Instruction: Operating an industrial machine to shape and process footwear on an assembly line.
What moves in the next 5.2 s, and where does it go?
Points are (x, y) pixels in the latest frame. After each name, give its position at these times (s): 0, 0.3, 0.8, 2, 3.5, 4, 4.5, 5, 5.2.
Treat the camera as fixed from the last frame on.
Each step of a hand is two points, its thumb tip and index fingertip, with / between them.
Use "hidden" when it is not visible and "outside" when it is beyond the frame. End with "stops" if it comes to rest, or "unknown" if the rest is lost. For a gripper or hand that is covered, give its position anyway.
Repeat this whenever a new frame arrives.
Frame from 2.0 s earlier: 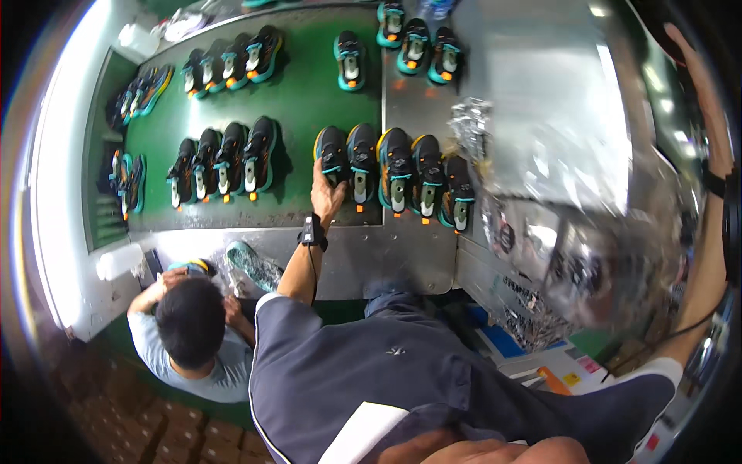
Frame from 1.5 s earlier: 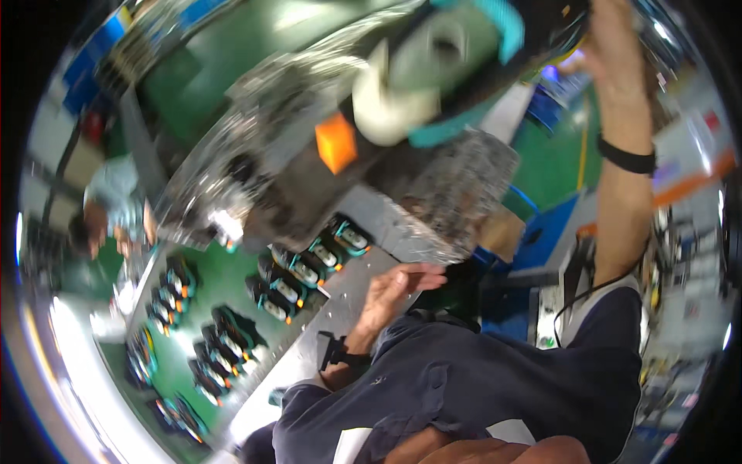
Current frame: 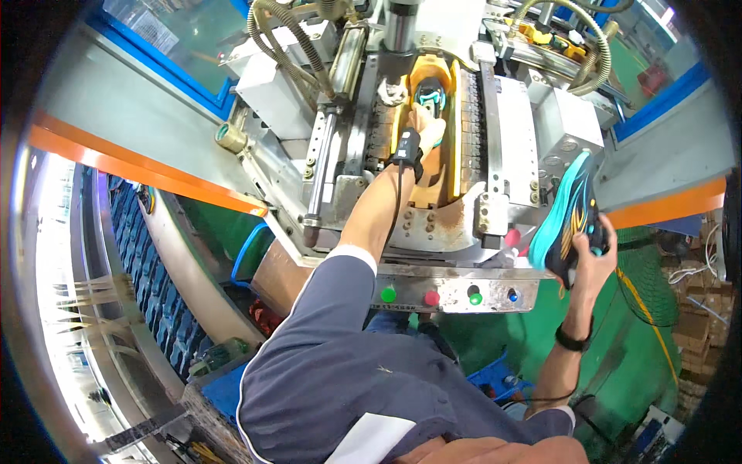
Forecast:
black and teal sneaker: (430, 100) (423, 156) (261, 316) outside hidden hidden hidden hidden hidden
black and teal sneaker: (570, 218) (518, 123) (432, 125) hidden hidden hidden (525, 179) (465, 106) (458, 134)
black and teal sneaker: hidden hidden hidden hidden outside (229, 437) (510, 275) (591, 241) (578, 162)
left hand: (438, 123)/(418, 108) (415, 171)/(416, 165) (281, 351)/(274, 331) outside (283, 463)/(284, 455) (241, 442)/(239, 409) (465, 271)/(447, 233) (476, 128)/(449, 106) (467, 143)/(458, 139)
right hand: (581, 236)/(598, 217) (523, 114)/(537, 100) (419, 107)/(436, 95) (173, 365)/(169, 360) unknown

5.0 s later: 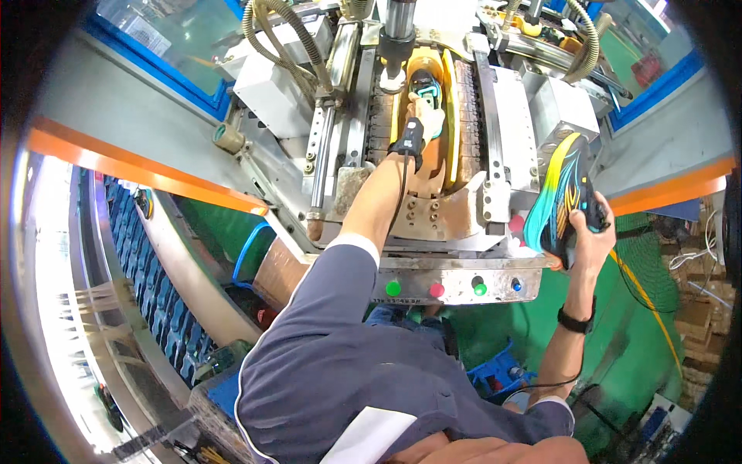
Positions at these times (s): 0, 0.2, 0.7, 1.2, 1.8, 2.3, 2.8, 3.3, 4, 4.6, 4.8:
black and teal sneaker: (424, 93) (418, 118) (255, 288) (308, 377) (329, 454) outside outside hidden hidden hidden hidden
black and teal sneaker: (565, 200) (545, 129) (440, 111) (446, 95) (446, 95) (446, 95) (446, 95) (446, 95) (446, 95) (446, 95) (437, 103)
black and teal sneaker: hidden hidden hidden hidden hidden hidden hidden outside (268, 412) (520, 213) (570, 211)
left hand: (440, 112)/(412, 96) (430, 126)/(422, 124) (277, 333)/(263, 307) (332, 375)/(322, 365) (344, 445)/(343, 437) outside outside (320, 458)/(321, 455) (258, 428)/(265, 398) (471, 194)/(445, 167) (461, 116)/(431, 110)
right hand: (576, 208)/(592, 191) (555, 133)/(567, 123) (419, 95)/(434, 85) (369, 266)/(366, 261) (266, 293)/(262, 289) (134, 443)/(121, 440) (125, 430)/(114, 436) outside (235, 395)/(232, 365) (531, 236)/(541, 213) (577, 230)/(589, 207)

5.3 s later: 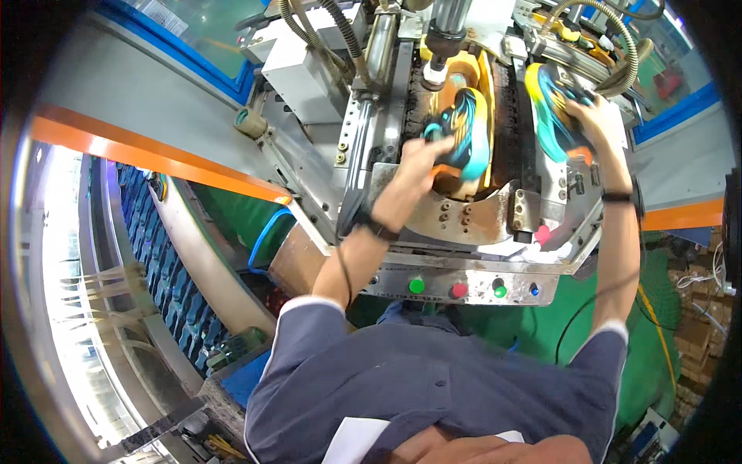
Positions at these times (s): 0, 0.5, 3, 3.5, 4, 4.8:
black and teal sneaker: (460, 139) (321, 310) outside stops
black and teal sneaker: (559, 113) (465, 105) hidden hidden hidden (487, 128)
black and teal sneaker: hidden hidden hidden outside outside (584, 259)
left hand: (452, 140)/(451, 134) (329, 348)/(321, 328) (314, 458)/(321, 462) (322, 455)/(322, 454) outside/(241, 453) (493, 149)/(467, 138)
right hand: (567, 106)/(580, 101) (445, 93)/(466, 75) unknown

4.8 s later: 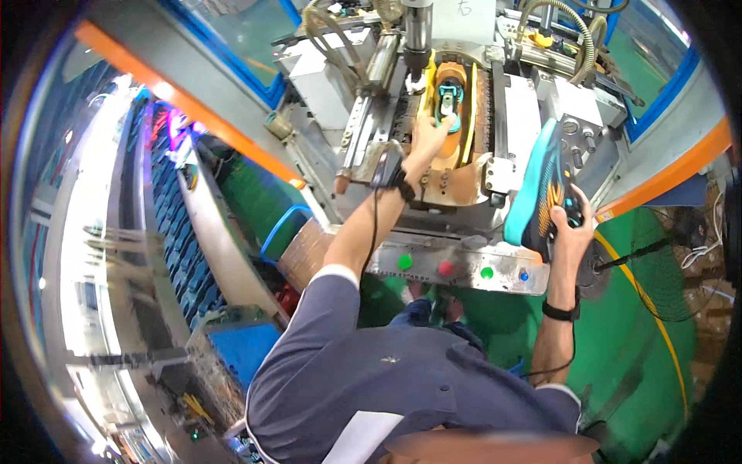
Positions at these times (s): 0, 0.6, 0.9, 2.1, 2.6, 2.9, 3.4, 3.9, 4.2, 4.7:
black and teal sneaker: (448, 104) (434, 134) (323, 220) (311, 267) (309, 287) (319, 344) (340, 437) (319, 446) (315, 444) (321, 445)
black and teal sneaker: (545, 191) (515, 98) (457, 109) (448, 98) stops
left hand: (452, 120)/(434, 118) (417, 147)/(420, 144) (308, 252)/(309, 234) (302, 298)/(302, 291) (309, 316)/(307, 307) (330, 362)/(324, 353) (348, 439)/(347, 438) (323, 435)/(324, 441) (319, 434)/(322, 446) (322, 436)/(329, 446)
right hand: (555, 208)/(569, 187) (508, 82)/(523, 80) (449, 91)/(462, 87) (439, 19)/(454, 7) outside unknown

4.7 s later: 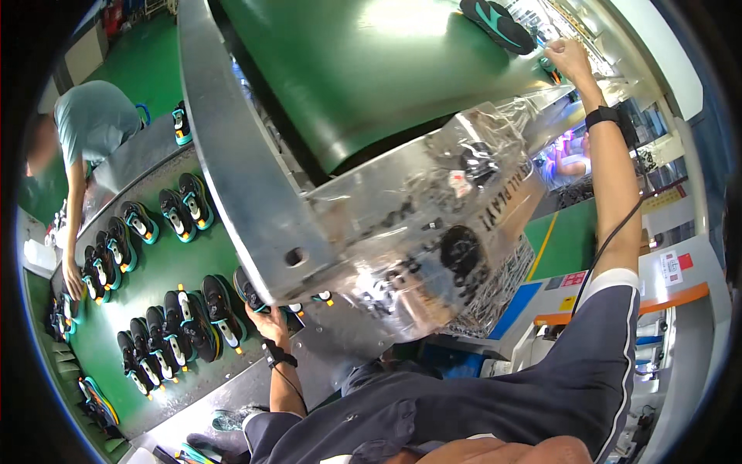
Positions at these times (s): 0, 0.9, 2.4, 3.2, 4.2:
black and teal sneaker: (561, 407) (561, 407) (561, 407) (564, 416) (543, 384)
black and teal sneaker: (499, 23) (492, 32) (538, 456) (549, 431) (561, 419)
left hand: (272, 299)/(247, 300) (339, 333)/(326, 327) (555, 438)/(558, 425) (558, 409)/(553, 404) (539, 382)/(535, 376)
right hand: (545, 51)/(551, 47) (487, 26)/(500, 30) (537, 463)/(537, 463) (559, 432)/(557, 439) (488, 392)/(490, 392)

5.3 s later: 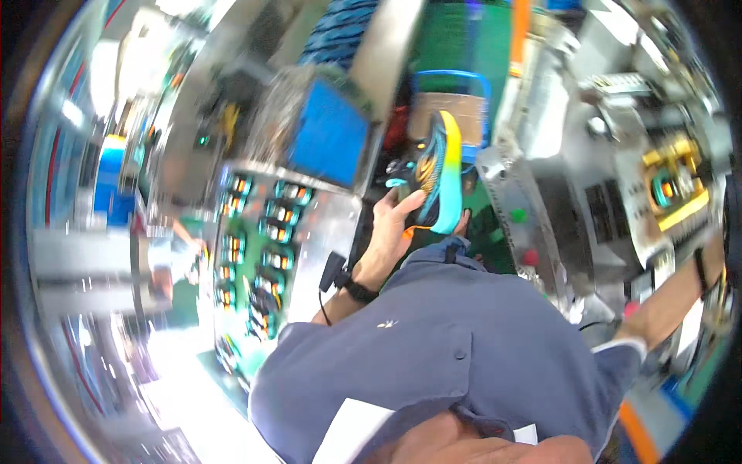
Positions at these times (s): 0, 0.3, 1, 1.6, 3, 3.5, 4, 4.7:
black and teal sneaker: (432, 174) (380, 225) (246, 247) (231, 230) hidden hidden hidden hidden
black and teal sneaker: (670, 188) (670, 188) (670, 188) (670, 188) (670, 188) (660, 180) (649, 182) (441, 139)
black and teal sneaker: hidden hidden hidden hidden (493, 131) (667, 312) (696, 242) (651, 165)
left hand: (422, 195)/(421, 183) (385, 237)/(381, 225) (256, 248)/(259, 248) (242, 228)/(238, 234) (477, 147)/(494, 114) (660, 197)/(648, 174) (644, 180)/(642, 179) (432, 164)/(430, 157)

